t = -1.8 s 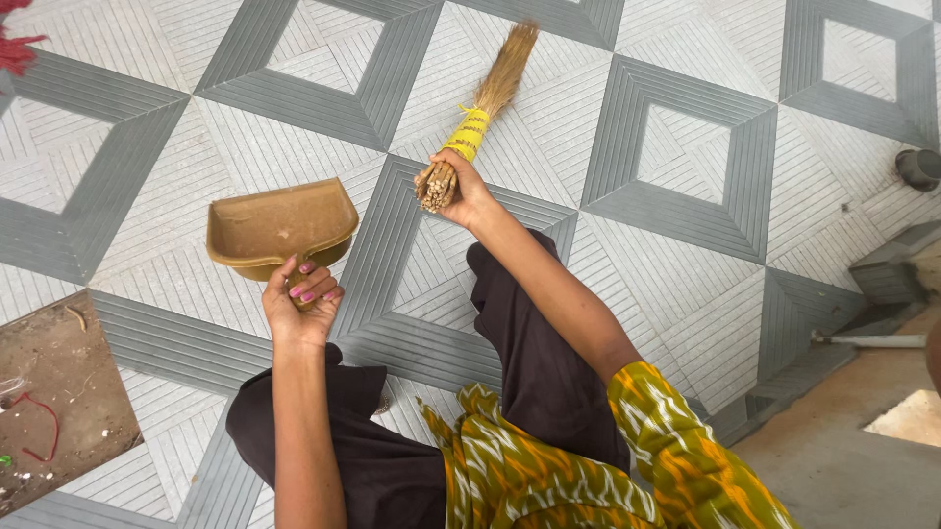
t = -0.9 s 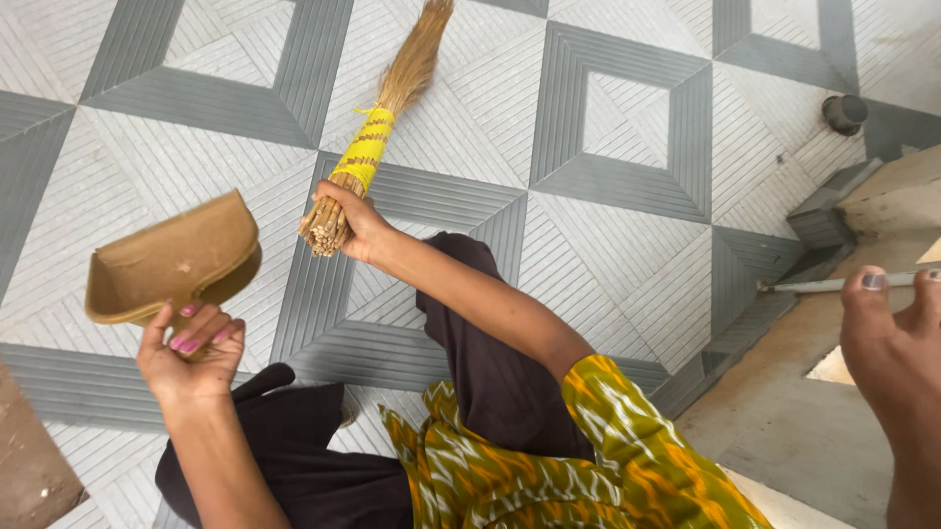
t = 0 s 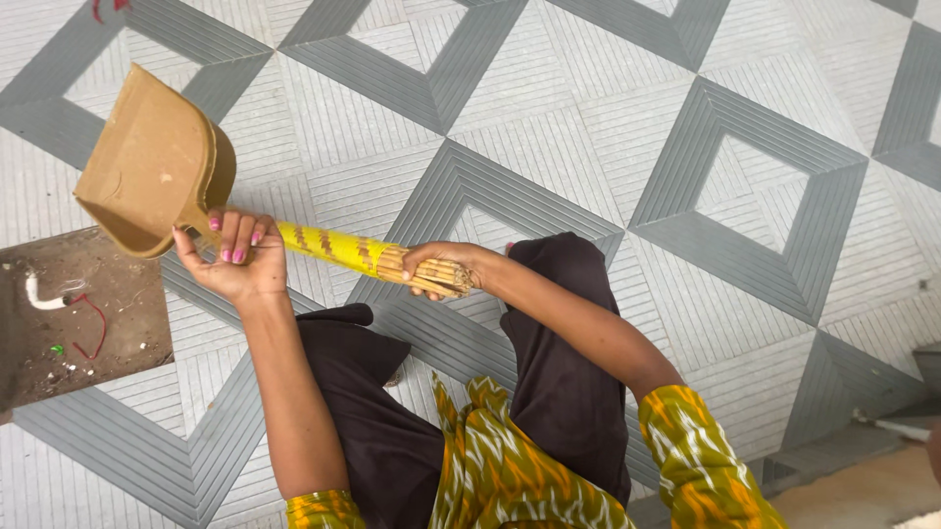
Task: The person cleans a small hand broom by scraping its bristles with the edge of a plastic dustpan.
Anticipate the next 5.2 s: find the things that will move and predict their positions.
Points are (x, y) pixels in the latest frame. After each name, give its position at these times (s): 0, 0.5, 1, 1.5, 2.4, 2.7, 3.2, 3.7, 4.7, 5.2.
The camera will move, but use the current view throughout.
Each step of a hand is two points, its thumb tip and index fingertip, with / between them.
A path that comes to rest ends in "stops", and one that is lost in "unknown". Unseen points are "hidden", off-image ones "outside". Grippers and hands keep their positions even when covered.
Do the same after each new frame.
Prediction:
tan plastic dustpan: (156, 165) (199, 163) (245, 155) (312, 217) (133, 193) (195, 190) (245, 190) (261, 189) (275, 221) (296, 208)
straw hand broom with yellow binding: (309, 241) (504, 105) (644, 152) (593, 119) (326, 238) (373, 142) (649, 136) (643, 137) (340, 180) (415, 129)
left hand: (169, 233)/(210, 234) (217, 222)/(254, 230) (263, 214)/(292, 228) (332, 227)/(348, 242) (211, 225)/(240, 232) (234, 220)/(258, 228) (264, 225)/(283, 239) (276, 227)/(293, 243) (332, 201)/(346, 210) (337, 203)/(349, 216)
right hand: (406, 273)/(397, 277) (545, 127)/(527, 133) (610, 128)/(606, 134) (558, 130)/(558, 136) (429, 238)/(400, 265) (484, 176)/(446, 194) (621, 127)/(616, 132) (582, 120)/(581, 125) (395, 192)/(381, 210) (512, 143)/(465, 171)

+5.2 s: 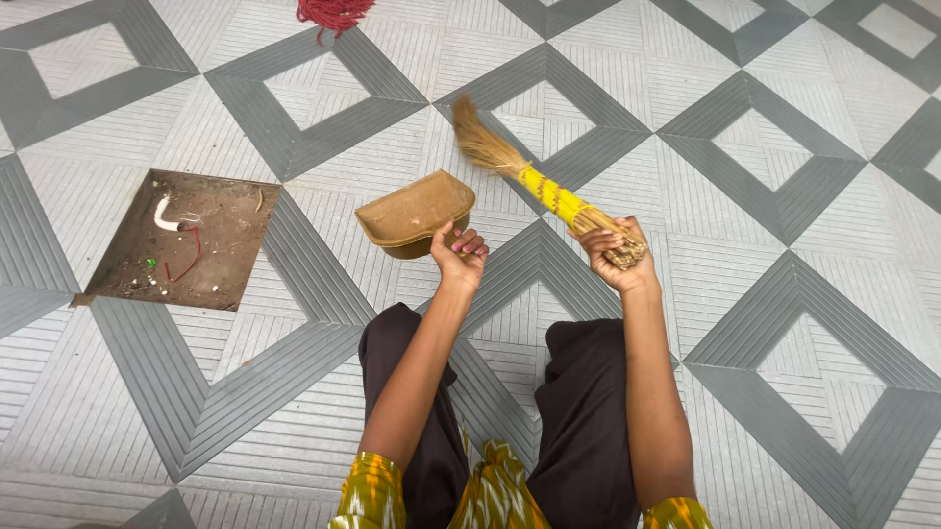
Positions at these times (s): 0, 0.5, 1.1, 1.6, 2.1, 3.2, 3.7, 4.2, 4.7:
tan plastic dustpan: (416, 213) (411, 203) (417, 218) (434, 213) stops
straw hand broom with yellow binding: (537, 184) (682, 218) (635, 199) (606, 199) stops
left hand: (449, 221)/(454, 235) (438, 222)/(441, 237) (444, 234)/(445, 248) (465, 229)/(467, 243) (470, 230)/(471, 244) (467, 230)/(468, 244) (468, 228)/(469, 242) (472, 227)/(473, 242) (474, 223)/(475, 238)
right hand: (618, 220)/(565, 233) (718, 243)/(686, 240) (616, 209)/(613, 215) (571, 204)/(568, 209) (568, 203)/(566, 209) (579, 208)/(575, 214) (582, 208)/(579, 213) stops

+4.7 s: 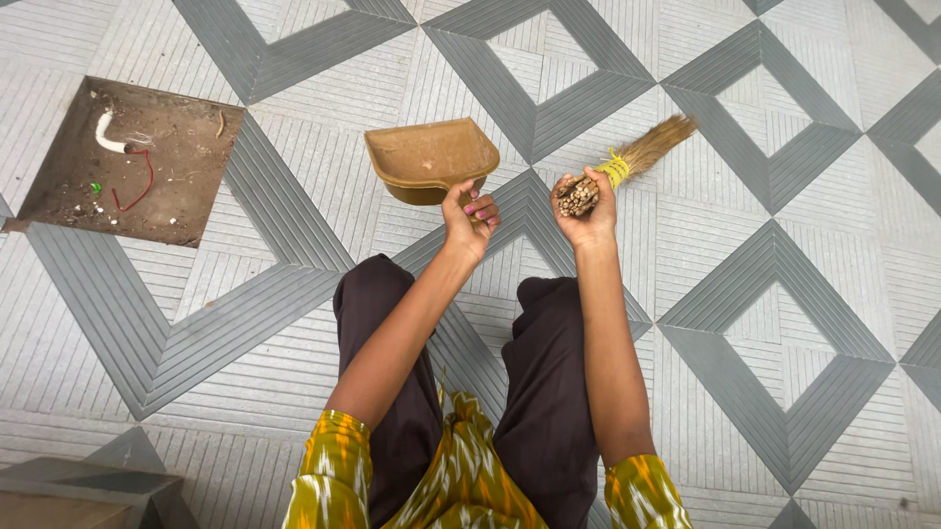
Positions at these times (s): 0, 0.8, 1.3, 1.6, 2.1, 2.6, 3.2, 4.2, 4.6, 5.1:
tan plastic dustpan: (431, 160) (444, 170) (440, 183) (401, 189) (282, 161) (307, 144) outside (410, 143) (391, 133) (400, 134)
straw hand broom with yellow binding: (615, 169) (606, 175) (583, 171) (564, 155) (473, 135) (575, 195) (657, 198) (637, 182) (625, 181) (620, 180)
left hand: (468, 179)/(469, 196) (481, 188)/(478, 204) (486, 192)/(485, 206) (455, 184)/(454, 198) (340, 165)/(340, 178) (352, 155)/(350, 169) outside (431, 153)/(424, 163) stops
right hand: (588, 168)/(586, 173) (570, 171)/(568, 176) (533, 161)/(526, 167) (507, 160)/(493, 171) (545, 194)/(511, 204) (674, 256)/(622, 256) (680, 234)/(657, 230) (625, 209)/(611, 210) (609, 209)/(598, 207) (610, 211)/(595, 209)

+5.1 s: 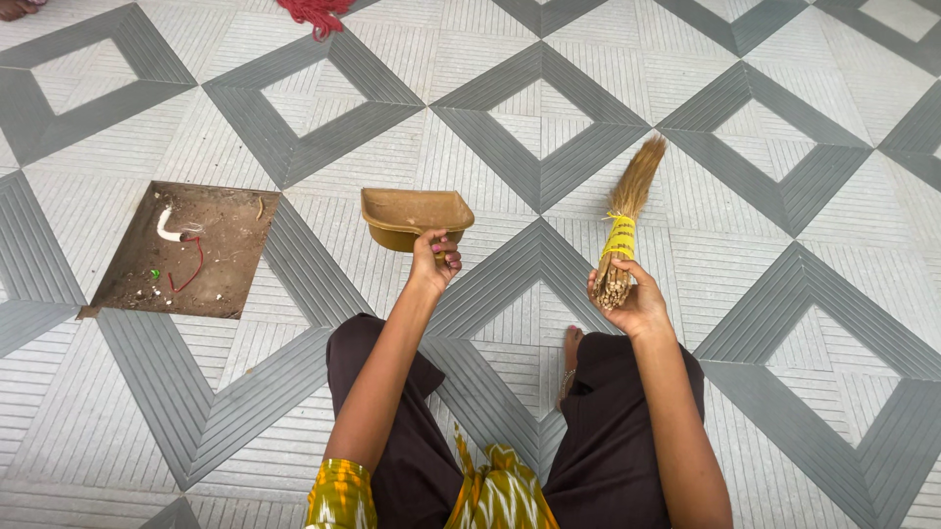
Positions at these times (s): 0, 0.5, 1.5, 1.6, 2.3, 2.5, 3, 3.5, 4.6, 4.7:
straw hand broom with yellow binding: (622, 232) (623, 228) (633, 230) (636, 232) (714, 240) (765, 272) (803, 335) (668, 247) (572, 220) (597, 216)
right hand: (616, 261)/(604, 261) (622, 257)/(609, 256) (649, 263)/(629, 256) (662, 266)/(636, 258) (783, 281)/(729, 266) (819, 309)/(802, 305) (786, 299)/(784, 305) (645, 253)/(644, 258) (634, 268)/(587, 267) (670, 270)/(615, 267)

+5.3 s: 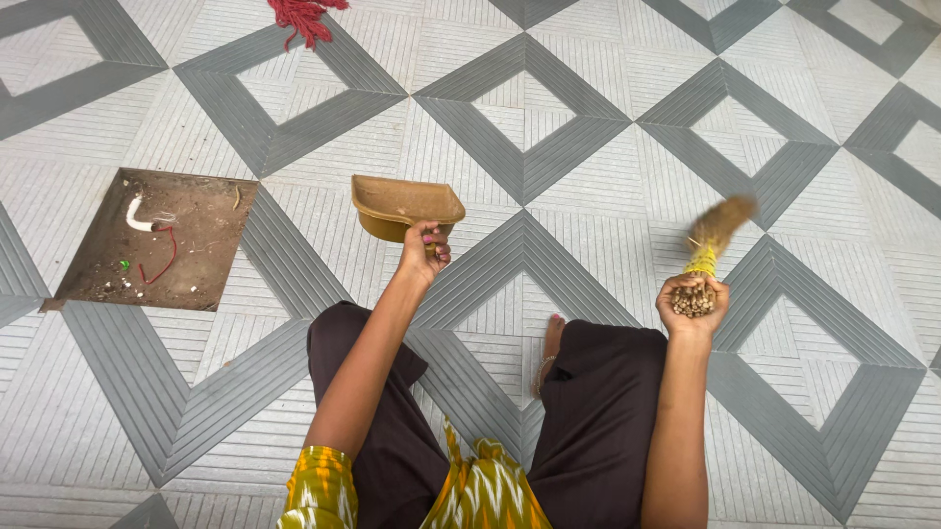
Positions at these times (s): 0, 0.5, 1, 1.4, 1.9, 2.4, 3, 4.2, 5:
tan plastic dustpan: (406, 206) (411, 209) (380, 225) (365, 237) (380, 237) (448, 232) (487, 168) (504, 173) (503, 178)
straw hand broom with yellow binding: (703, 259) (651, 256) (457, 220) (452, 250) (556, 213) (655, 246) (548, 216) (529, 258) (533, 261)
left hand: (435, 222)/(430, 233) (439, 226)/(433, 236) (415, 211)/(418, 227) (404, 210)/(410, 222) (430, 221)/(432, 233) (468, 232)/(483, 243) (504, 247)/(516, 249) (515, 242)/(533, 255) (517, 239)/(535, 251)
right hand: (712, 276)/(705, 272) (611, 248)/(610, 254) (486, 266)/(473, 279) (516, 276)/(486, 292) (640, 266)/(588, 269) (652, 256)/(647, 257) (534, 234)/(520, 232) (536, 236)/(536, 245) (539, 238)/(527, 237)

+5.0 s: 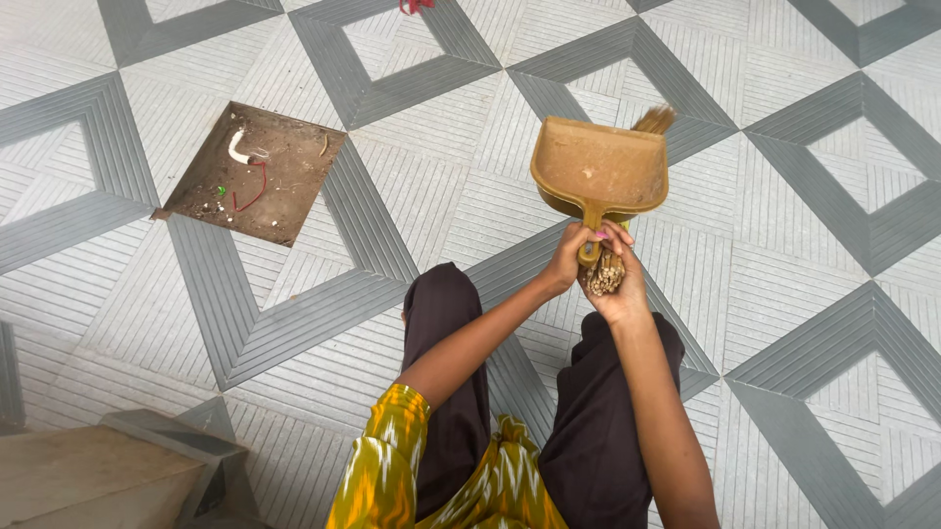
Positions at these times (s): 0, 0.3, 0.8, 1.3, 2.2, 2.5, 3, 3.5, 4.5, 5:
tan plastic dustpan: (598, 169) (587, 152) (424, 160) (464, 181) (519, 196) (507, 209) (516, 186) (489, 203) (487, 234) (474, 184)
straw hand broom with yellow binding: (609, 262) (579, 237) (520, 244) (633, 217) (613, 220) (615, 219) (648, 210) (768, 267) (729, 290) (541, 234)
left hand: (599, 235)/(615, 251) (568, 208)/(592, 225) (484, 170)/(494, 165) (511, 197)/(519, 198) (548, 240)/(567, 232) (551, 244)/(563, 240) (558, 247)/(564, 239) (530, 245)/(533, 240) (515, 230)/(532, 235) (522, 192)/(543, 187)
right hand: (621, 239)/(608, 235) (565, 262)/(560, 261) (615, 290)/(575, 300) (699, 279)/(653, 280) (589, 249)/(565, 252) (594, 248)/(584, 247) (633, 253)/(621, 241) (817, 335)/(790, 318) (677, 283)/(676, 290) (538, 267)/(532, 271)

